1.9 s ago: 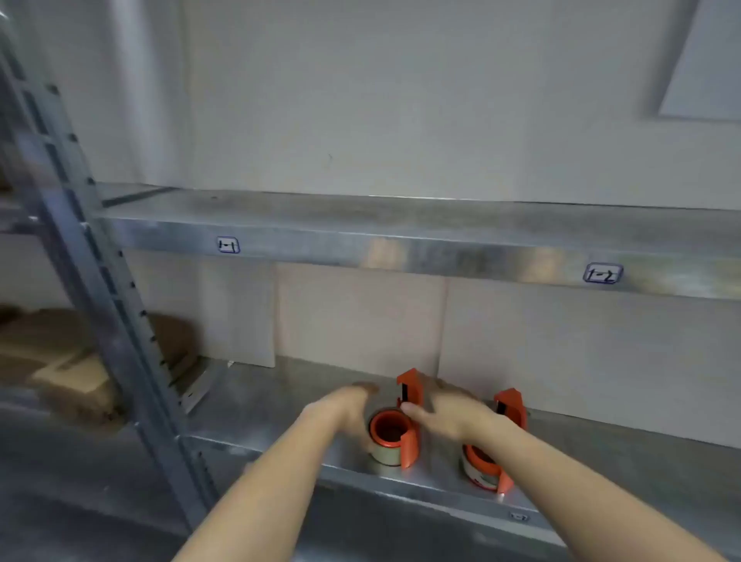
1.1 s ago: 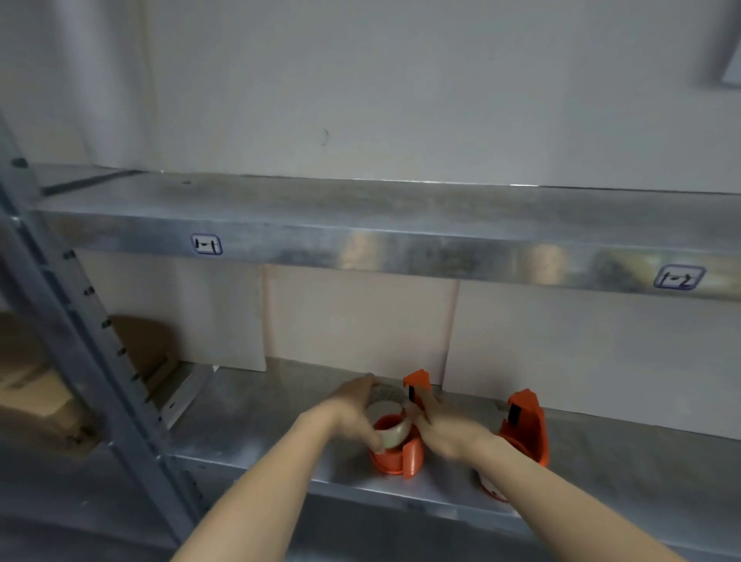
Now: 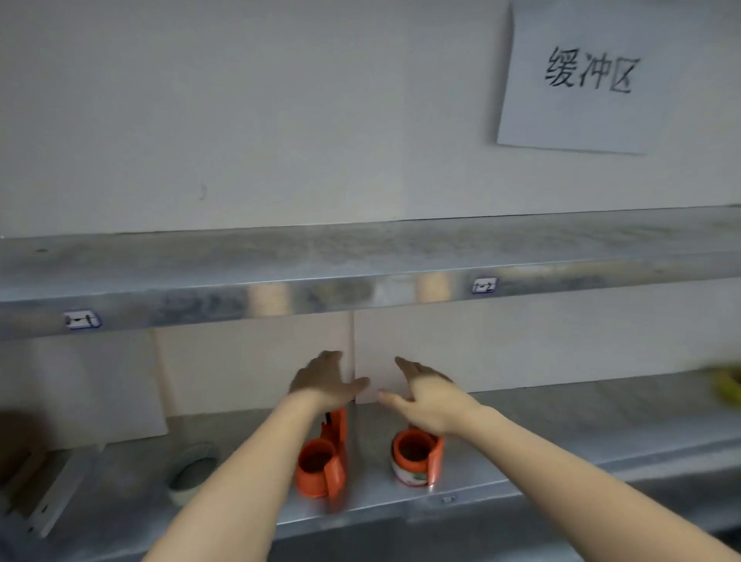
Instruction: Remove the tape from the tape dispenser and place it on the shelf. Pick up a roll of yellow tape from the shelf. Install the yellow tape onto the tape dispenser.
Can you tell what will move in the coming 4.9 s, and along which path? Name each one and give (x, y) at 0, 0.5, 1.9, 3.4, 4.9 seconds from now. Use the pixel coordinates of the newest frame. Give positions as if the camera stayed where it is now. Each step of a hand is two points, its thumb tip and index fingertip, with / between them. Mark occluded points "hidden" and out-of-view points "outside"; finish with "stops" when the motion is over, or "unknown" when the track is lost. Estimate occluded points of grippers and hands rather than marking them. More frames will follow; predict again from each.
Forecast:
yellow tape roll: (729, 386) (729, 386) (687, 394) (327, 382) (386, 417)
left hand: (368, 377)/(339, 348) outside/(701, 334) outside (370, 440)/(358, 424) (321, 513)/(321, 446)
right hand: (376, 391)/(397, 352) outside outside (371, 457)/(362, 367) (348, 445)/(369, 377)

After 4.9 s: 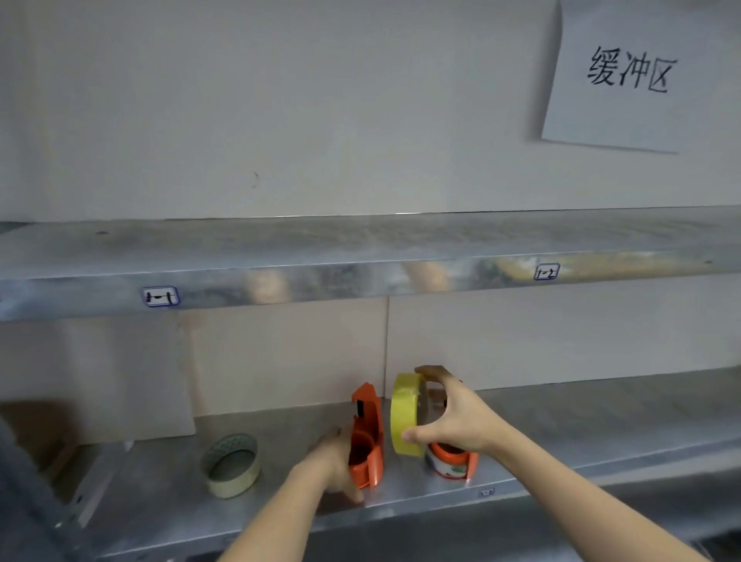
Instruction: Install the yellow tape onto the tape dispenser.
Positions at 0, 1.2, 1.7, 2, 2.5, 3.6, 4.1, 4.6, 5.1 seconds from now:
orange tape dispenser: (366, 443) (359, 406) (372, 396) (382, 391) (398, 381) (397, 359) (396, 366) (397, 367) (406, 362)
yellow tape roll: (409, 414) (389, 399) (396, 404) (393, 403) (390, 387) (398, 385) (404, 401) (410, 405) (416, 397)
left hand: (364, 504)/(356, 439) (356, 427)/(352, 364) (374, 432)/(368, 367) (384, 430)/(378, 363) (384, 389)/(382, 353) (406, 390)/(393, 375) (417, 418)/(362, 340) (431, 431)/(398, 345) (434, 421)/(404, 338)
right hand: (402, 432)/(414, 367) (391, 424)/(389, 355) (397, 427)/(391, 360) (392, 425)/(388, 358) (391, 409)/(390, 349) (401, 347)/(396, 347) (398, 356)/(399, 357) (403, 343)/(406, 345) (412, 326)/(417, 326)

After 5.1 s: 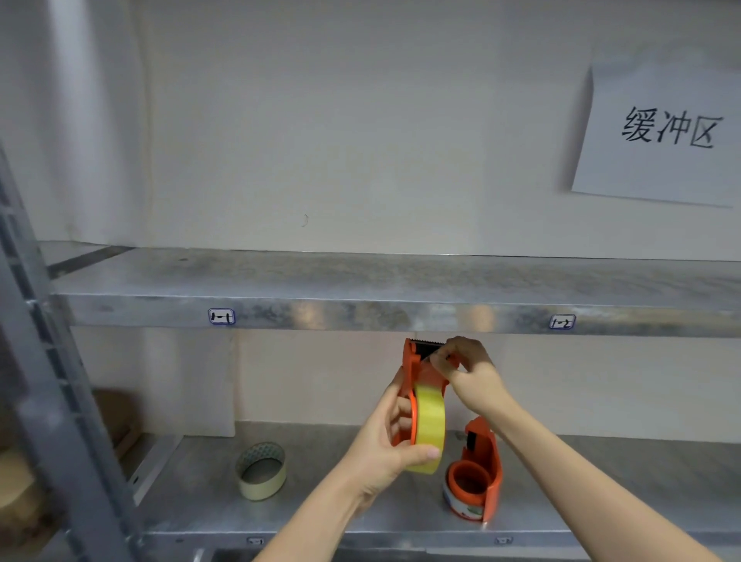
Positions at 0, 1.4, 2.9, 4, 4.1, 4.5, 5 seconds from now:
orange tape dispenser: (421, 394) (422, 407) (434, 428) (432, 437) (433, 438) (423, 437) (414, 433)
yellow tape roll: (427, 429) (421, 447) (425, 460) (418, 471) (420, 472) (413, 472) (400, 466)
left hand: (442, 454)/(421, 372) (432, 449)/(406, 389) (432, 470)/(423, 404) (436, 452)/(418, 425) (437, 459)/(415, 410) (434, 468)/(408, 383) (422, 475)/(405, 382)

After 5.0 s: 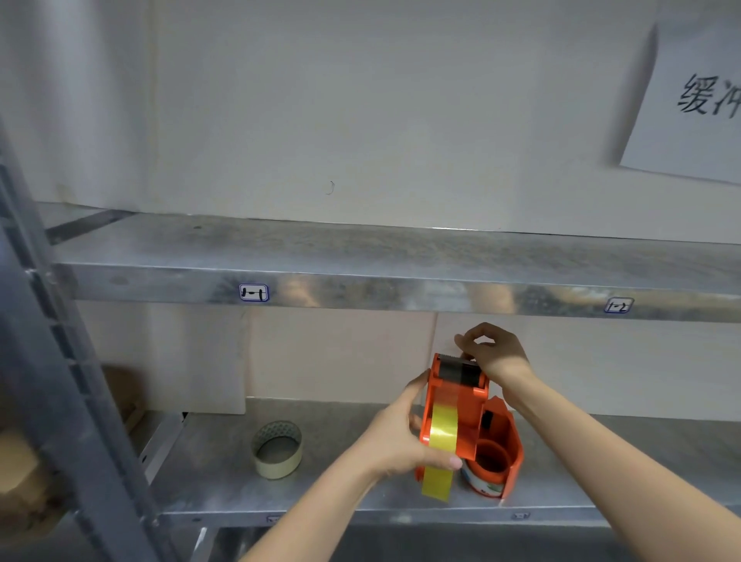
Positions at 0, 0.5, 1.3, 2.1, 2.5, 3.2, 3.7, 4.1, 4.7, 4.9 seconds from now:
orange tape dispenser: (454, 417) (457, 421) (487, 444) (497, 428) (494, 422) (449, 423) (443, 429) (427, 436) (417, 454) (410, 451)
yellow tape roll: (440, 451) (437, 455) (464, 485) (472, 467) (471, 463) (432, 465) (426, 471) (411, 476) (404, 486) (399, 480)
left hand: (466, 460)/(441, 364) (455, 473)/(438, 373) (479, 514)/(473, 379) (487, 499)/(478, 378) (486, 492)/(475, 371) (448, 479)/(432, 381) (450, 481)/(424, 388) (433, 471)/(411, 394) (422, 459)/(407, 413) (412, 450)/(406, 414)
right hand: (454, 334)/(463, 343) (461, 347)/(473, 351) (488, 373)/(501, 373) (502, 388)/(495, 386) (492, 379)/(502, 390) (480, 384)/(452, 373) (452, 439)/(442, 392) (432, 433)/(433, 398) (416, 434)/(412, 413) (421, 391)/(411, 406)

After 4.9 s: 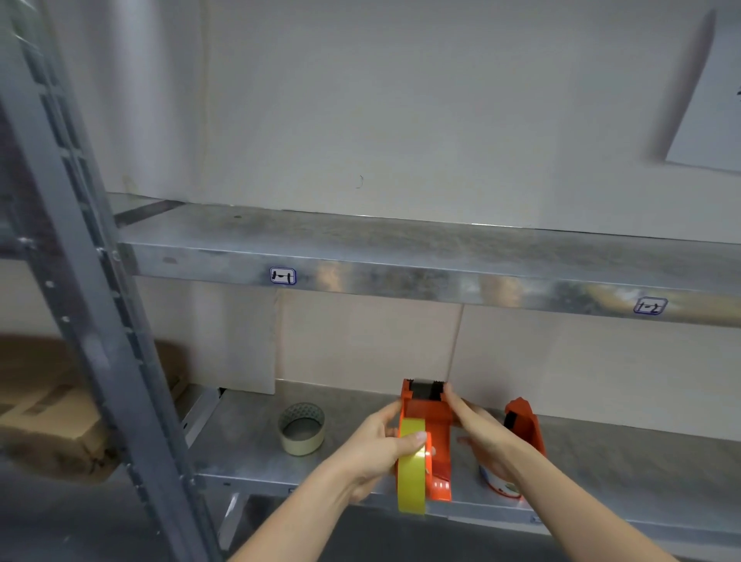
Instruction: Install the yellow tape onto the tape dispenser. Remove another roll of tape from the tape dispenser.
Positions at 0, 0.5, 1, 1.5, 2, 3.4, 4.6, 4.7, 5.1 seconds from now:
orange tape dispenser: (426, 440) (415, 453) (403, 463) (397, 451) (392, 442) stops
yellow tape roll: (412, 466) (404, 468) (397, 470) (391, 453) (386, 441) stops
white printed used tape roll: (501, 483) (501, 483) (501, 483) (501, 483) (501, 483) (501, 483) (516, 447) (519, 435) (535, 423)
left hand: (426, 438)/(423, 403) (416, 436)/(417, 417) (408, 435)/(407, 436) (397, 408)/(403, 422) (395, 390)/(375, 363) (548, 466)/(507, 407) (524, 478)/(519, 426) (528, 463)/(517, 404) (543, 453)/(537, 374)
right hand: (438, 382)/(430, 398) (420, 404)/(437, 385) (403, 492)/(414, 415) (394, 461)/(414, 403) (414, 444)/(441, 386) (669, 526)/(644, 438) (538, 463)/(548, 406) (540, 461)/(546, 403) (554, 453)/(560, 386)

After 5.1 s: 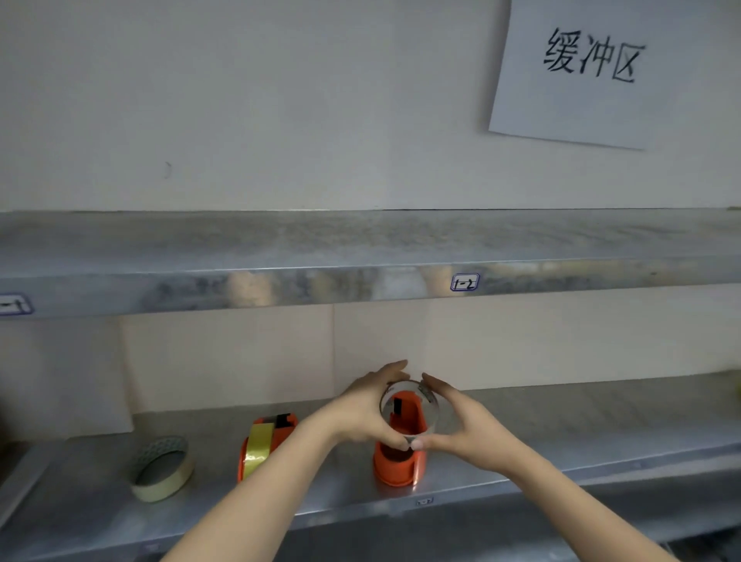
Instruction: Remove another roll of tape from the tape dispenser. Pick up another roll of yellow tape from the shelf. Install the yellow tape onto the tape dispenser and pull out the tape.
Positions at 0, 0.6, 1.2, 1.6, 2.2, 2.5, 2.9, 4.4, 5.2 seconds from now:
white printed used tape roll: (409, 409) (529, 437) (549, 422) (530, 427) hidden hidden hidden (524, 434) (524, 434)
yellow tape roll: hidden outside outside outside outside outside outside (570, 413) (457, 442)
left hand: (407, 442)/(405, 359) (538, 481)/(512, 414) (586, 458)/(539, 415) (559, 457)/(523, 416) outside outside outside (635, 461)/(573, 371) (494, 474)/(463, 403)
right hand: (407, 444)/(422, 369) (554, 480)/(543, 407) (581, 451)/(552, 399) (554, 448)/(533, 406) outside outside outside (624, 394)/(622, 386) (478, 394)/(485, 396)

